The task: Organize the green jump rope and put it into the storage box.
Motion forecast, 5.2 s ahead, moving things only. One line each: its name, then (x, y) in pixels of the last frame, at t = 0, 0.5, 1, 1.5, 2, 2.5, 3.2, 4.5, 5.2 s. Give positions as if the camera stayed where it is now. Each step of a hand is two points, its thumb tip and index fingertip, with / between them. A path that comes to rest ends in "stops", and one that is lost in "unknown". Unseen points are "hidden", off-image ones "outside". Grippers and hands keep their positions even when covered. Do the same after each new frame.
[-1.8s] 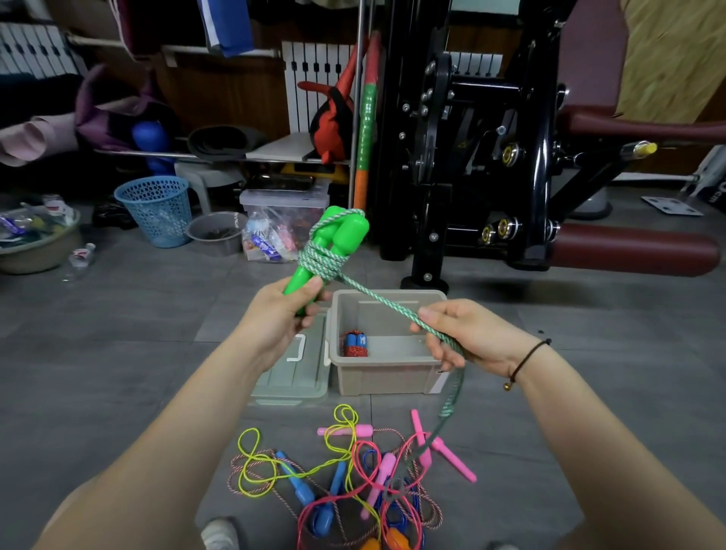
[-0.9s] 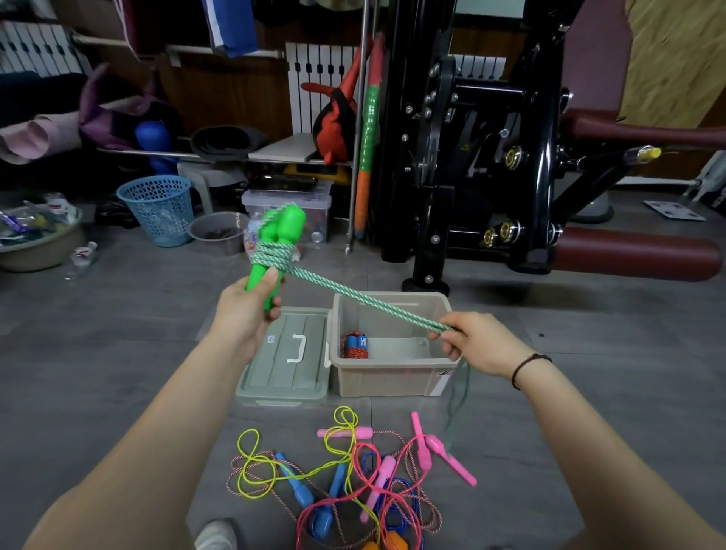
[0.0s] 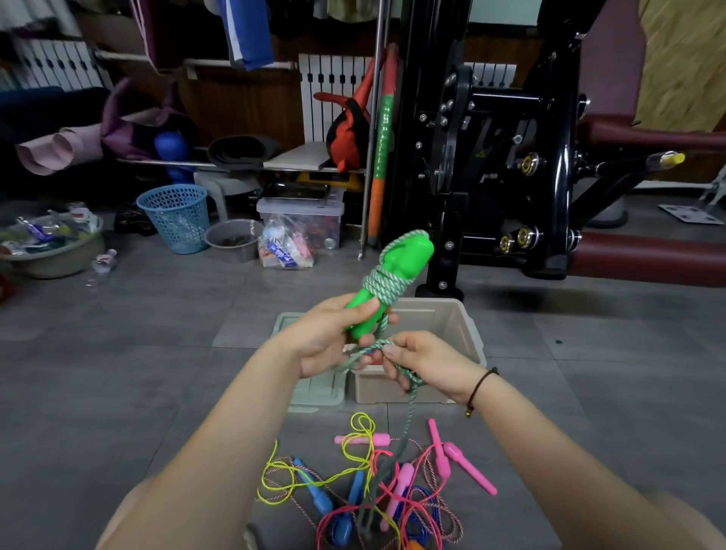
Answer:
green jump rope: (387, 284) (347, 252) (375, 265) (405, 284) (418, 301) (432, 313) (356, 268) (413, 336) (363, 270)
left hand: (380, 303)/(390, 306) (342, 273)/(349, 274) (368, 288)/(375, 289) (409, 304)/(410, 303) (411, 322)/(419, 316) (423, 334)/(429, 318) (346, 286)/(342, 295) (404, 359)/(391, 350) (355, 294)/(354, 302)
right hand: (380, 349)/(380, 365) (410, 372)/(415, 387) (424, 312)/(408, 308) (403, 321)/(395, 302) (412, 336)/(412, 329) (415, 332)/(413, 311) (429, 322)/(421, 348) (443, 330)/(453, 353) (424, 314)/(403, 305)

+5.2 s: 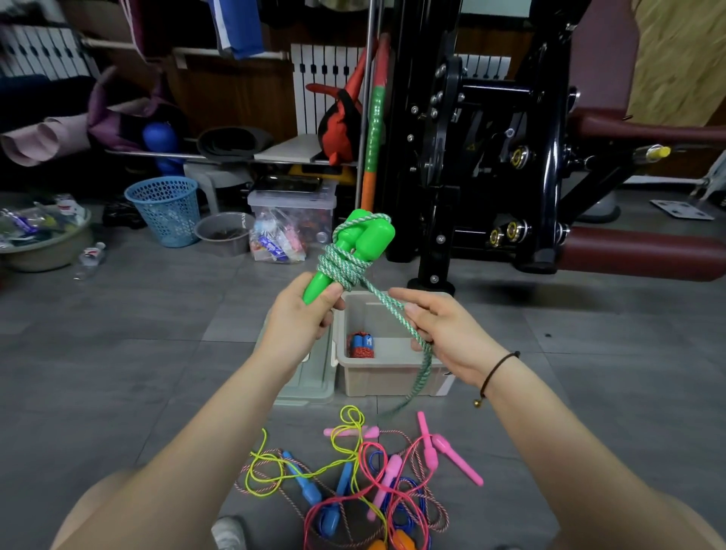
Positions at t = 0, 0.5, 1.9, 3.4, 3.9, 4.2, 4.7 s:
green jump rope: (345, 262) (358, 264) (357, 294) (336, 258) (338, 287) (378, 337) (420, 321)
left hand: (336, 286)/(335, 294) (348, 286)/(347, 294) (338, 304)/(321, 297) (311, 265)/(310, 252) (315, 288)/(316, 270) (349, 327)/(361, 316) (388, 322)/(396, 298)
right hand: (406, 307)/(385, 298) (375, 320)/(399, 337) (427, 299)/(412, 298) (403, 301)/(392, 324) (431, 294)/(431, 319) (495, 253)/(485, 281) (457, 278)/(452, 302)

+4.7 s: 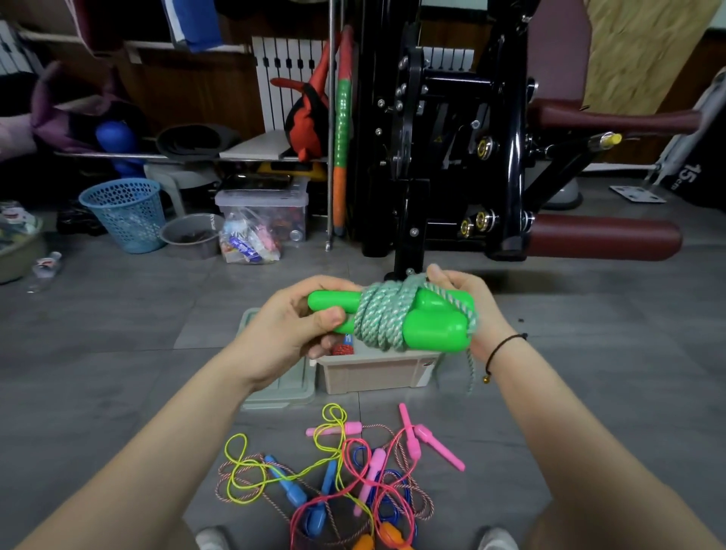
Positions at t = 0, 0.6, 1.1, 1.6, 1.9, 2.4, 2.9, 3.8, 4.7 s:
green jump rope: (388, 315) (272, 229) (373, 357) (420, 380) (352, 273) (341, 327) (378, 365) (372, 370) (364, 335)
left hand: (351, 319)/(360, 294) (243, 243)/(237, 231) (343, 345)/(354, 331) (377, 361)/(396, 343) (316, 281)/(314, 274) (343, 320)/(335, 307) (358, 298)/(379, 302) (348, 293)/(356, 316) (333, 267)/(353, 258)
right hand: (425, 270)/(420, 295) (359, 316)/(363, 336) (414, 275)/(418, 295) (408, 292)/(411, 318) (354, 317)/(356, 335) (338, 344)/(359, 341) (354, 313)/(359, 308) (355, 276)/(367, 265) (372, 288)/(358, 271)

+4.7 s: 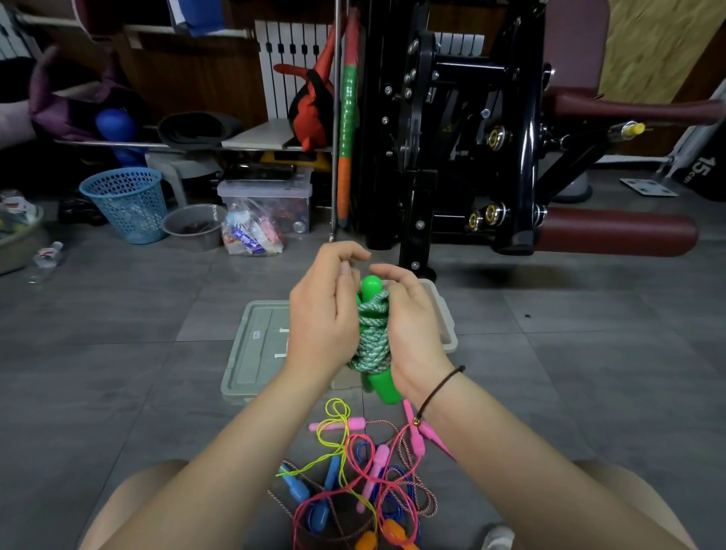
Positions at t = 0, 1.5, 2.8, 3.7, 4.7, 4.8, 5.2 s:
green jump rope: (373, 336) (370, 317) (378, 297) (376, 308) (340, 318) (321, 316) (370, 333)
left hand: (341, 264)/(362, 254) (348, 273)/(371, 264) (344, 284)/(337, 290) (328, 291)/(338, 322) (306, 273)/(292, 320) (285, 271)/(272, 318) (326, 287)/(323, 333)
right hand: (382, 285)/(366, 267) (391, 264)/(373, 279) (429, 247)/(408, 282) (445, 254)/(417, 269) (517, 251)/(445, 254) (565, 252)/(494, 242) (436, 260)/(382, 263)

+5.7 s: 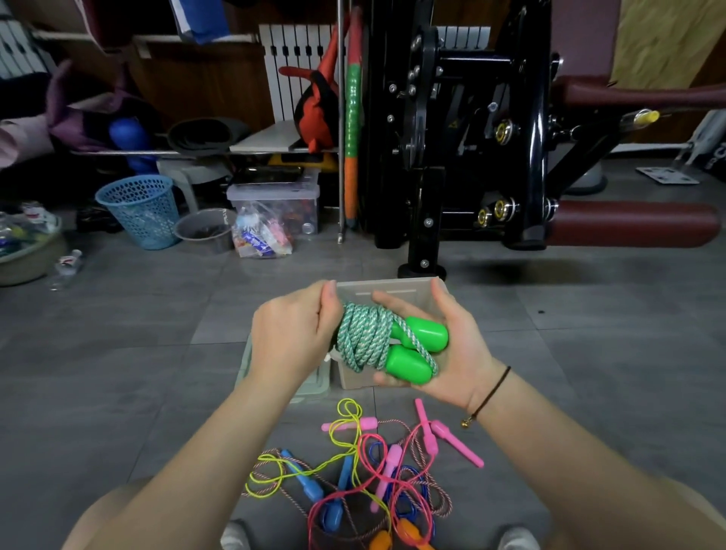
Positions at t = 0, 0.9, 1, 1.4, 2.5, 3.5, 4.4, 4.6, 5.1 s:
green jump rope: (370, 337) (384, 359) (382, 352) (392, 345) (402, 333) (388, 271) (391, 333) (395, 325) (383, 329)
left hand: (326, 283)/(316, 314) (361, 302)/(345, 348) (353, 290)/(332, 333) (360, 293)/(358, 326) (386, 304)/(397, 321) (383, 281)/(381, 306) (356, 322)/(349, 312) (354, 326)/(341, 309) (366, 330)/(347, 312)
right hand: (425, 278)/(368, 301) (396, 313)/(360, 331) (405, 301)/(381, 328) (439, 276)/(430, 326) (425, 270)/(426, 304) (388, 321)/(391, 298) (398, 336)/(404, 343) (402, 333)/(404, 333) (390, 339)/(385, 339)

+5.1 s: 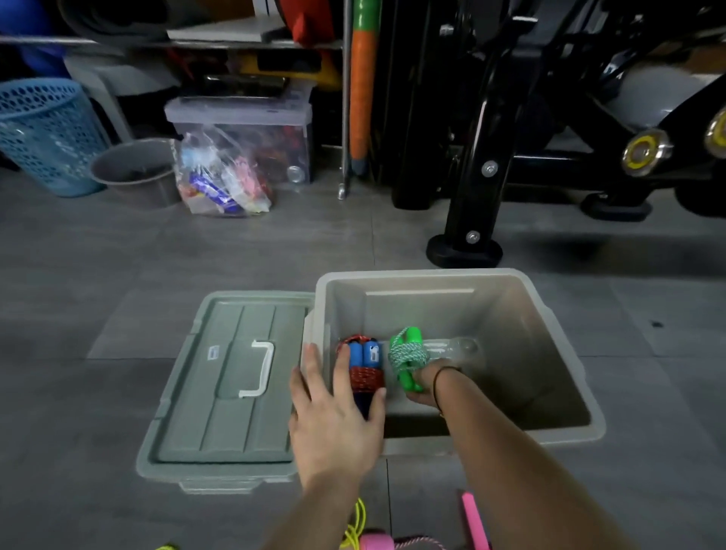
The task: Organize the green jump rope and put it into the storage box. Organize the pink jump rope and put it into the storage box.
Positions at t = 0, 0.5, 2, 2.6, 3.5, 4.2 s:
green jump rope: (408, 356) (399, 366) (424, 424) stops
pink jump rope with pink cord: (473, 521) (473, 521) outside outside hidden hidden
yellow jump rope with orange handles: (355, 525) (355, 525) (355, 525) outside outside outside
pink jump rope with braided cord: (377, 542) (377, 542) (377, 542) outside outside outside
left hand: (383, 388)/(343, 343) (383, 402)/(354, 361) outside outside unknown
right hand: (421, 377)/(411, 375) (386, 374)/(405, 386) outside outside unknown

